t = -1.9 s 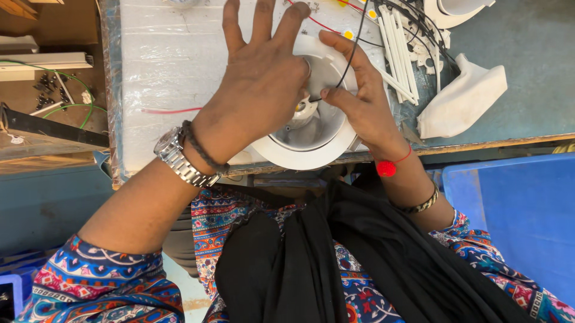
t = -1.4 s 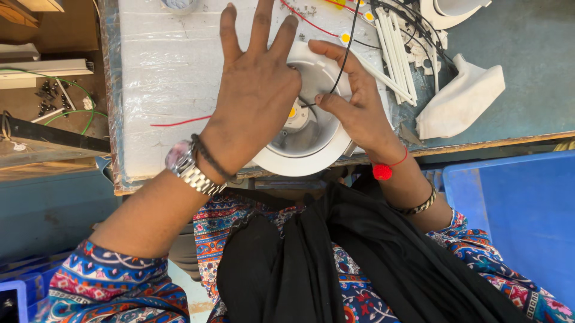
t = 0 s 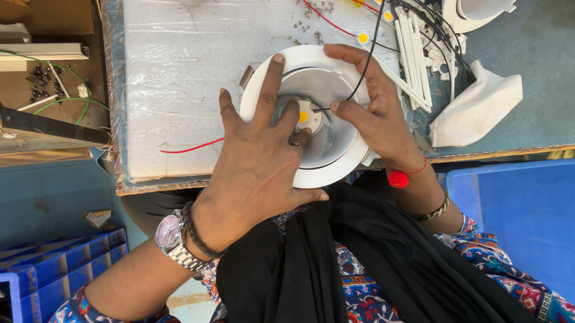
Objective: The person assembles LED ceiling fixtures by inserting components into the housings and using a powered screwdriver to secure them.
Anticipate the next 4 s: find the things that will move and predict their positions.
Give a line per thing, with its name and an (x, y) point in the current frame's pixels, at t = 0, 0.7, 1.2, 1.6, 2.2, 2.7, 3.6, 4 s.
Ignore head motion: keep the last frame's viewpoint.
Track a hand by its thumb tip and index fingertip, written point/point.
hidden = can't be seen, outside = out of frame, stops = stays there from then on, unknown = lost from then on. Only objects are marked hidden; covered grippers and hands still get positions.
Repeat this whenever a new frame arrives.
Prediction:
white round downlight housing: (305, 117) (308, 118) (306, 117) (306, 118) (310, 128) (308, 142) (306, 119) (303, 110)
left hand: (321, 198)/(299, 136) (319, 195)/(300, 131) (324, 190)/(295, 137) (323, 191)/(299, 132) (316, 169)/(297, 135) (319, 185)/(298, 141) (323, 171)/(300, 127) (332, 172)/(293, 137)
right hand: (336, 110)/(328, 53) (338, 110)/(328, 56) (338, 109)/(327, 56) (337, 109)/(324, 57) outside (325, 18)/(326, 19) (304, 27)/(311, 25) (385, 86)/(384, 75)

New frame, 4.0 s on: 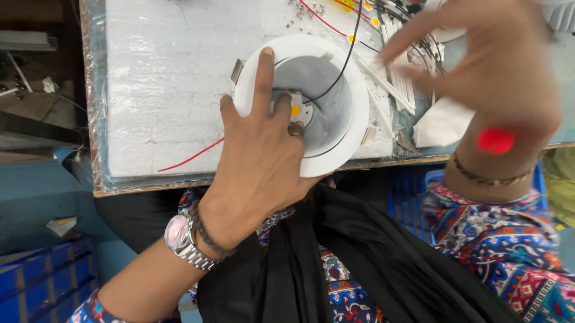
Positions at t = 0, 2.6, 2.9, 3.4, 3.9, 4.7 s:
green powered screwdriver: hidden outside (496, 40) (483, 41) (475, 35) (457, 55)
left hand: (329, 168)/(289, 133) (330, 170)/(293, 139) (328, 177)/(289, 139) (332, 181)/(294, 142) (332, 178)/(292, 144) (332, 177)/(290, 145)
right hand: (392, 80)/(391, 69) outside outside/(500, 29) outside/(476, 13) outside/(463, 13) outside/(422, 13)

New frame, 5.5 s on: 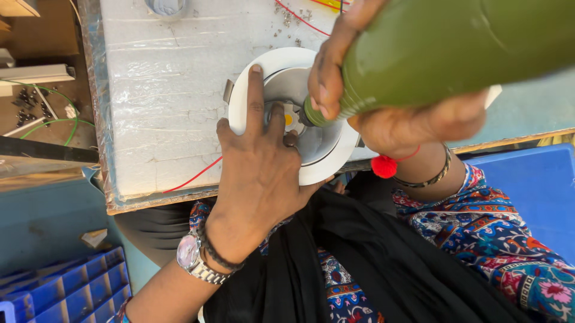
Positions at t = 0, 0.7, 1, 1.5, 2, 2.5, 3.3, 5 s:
white round downlight housing: (294, 117) (290, 118) (291, 120) (294, 124) (314, 115) (297, 109) (299, 111) (299, 122)
LED chip in white holder with red and black wires: (289, 118) (289, 123) (289, 124) (292, 124) (314, 112) (304, 111) hidden (287, 127)
green powered screwdriver: (431, 54) (415, 44) (396, 47) (412, 14) outside hidden hidden hidden
left hand: (332, 175)/(287, 137) (317, 183)/(293, 138) (312, 184)/(289, 140) (311, 171)/(289, 141) (328, 186)/(319, 130) (295, 152)/(272, 100) (285, 143)/(262, 92) (285, 147)/(262, 103)
right hand: (491, 117)/(358, 26) outside/(409, 39) outside/(403, 32) unknown

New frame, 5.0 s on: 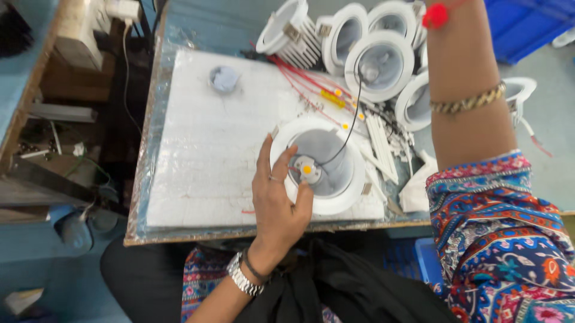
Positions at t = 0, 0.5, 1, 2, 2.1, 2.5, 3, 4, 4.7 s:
LED chip in white holder with red and black wires: (307, 169) (304, 171) (307, 165) (308, 164) (308, 164) (308, 164) (309, 165) (317, 161) (318, 166)
green powered screwdriver: hidden hidden hidden (375, 101) (374, 102) (377, 103) (376, 104) (402, 104) (410, 111)

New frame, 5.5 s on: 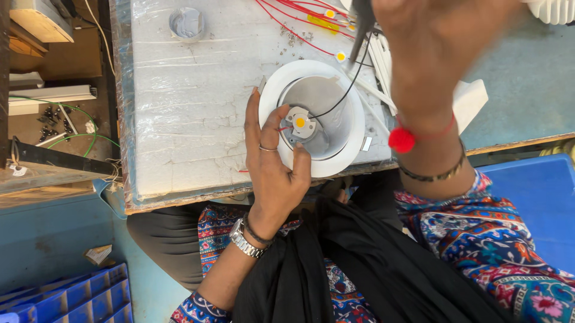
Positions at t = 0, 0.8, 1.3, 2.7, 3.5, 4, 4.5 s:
white round downlight housing: (312, 119) (311, 118) (311, 118) (321, 125) (328, 138) (327, 134) (335, 134)
LED chip in white holder with red and black wires: (300, 122) hidden hidden (306, 128) (311, 143) hidden hidden
left hand: (294, 147)/(284, 106) (296, 144)/(277, 101) (296, 145)/(277, 101) (302, 148)/(292, 106) (302, 147)/(293, 102) (305, 141)/(295, 99) (320, 139)/(310, 101)

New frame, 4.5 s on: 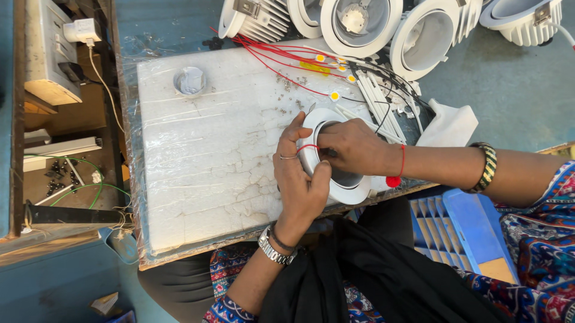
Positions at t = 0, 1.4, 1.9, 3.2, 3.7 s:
white round downlight housing: (332, 157) (337, 187) (333, 198) (343, 166) (348, 168)
left hand: (320, 163)/(306, 131) (318, 212)/(312, 196) (322, 232)/(327, 220) (326, 186)/(317, 160) (328, 184)/(316, 153)
right hand: (324, 159)/(326, 150) (354, 88)/(353, 85) (370, 129)/(365, 128) (326, 165)/(324, 153) (331, 166)/(327, 158)

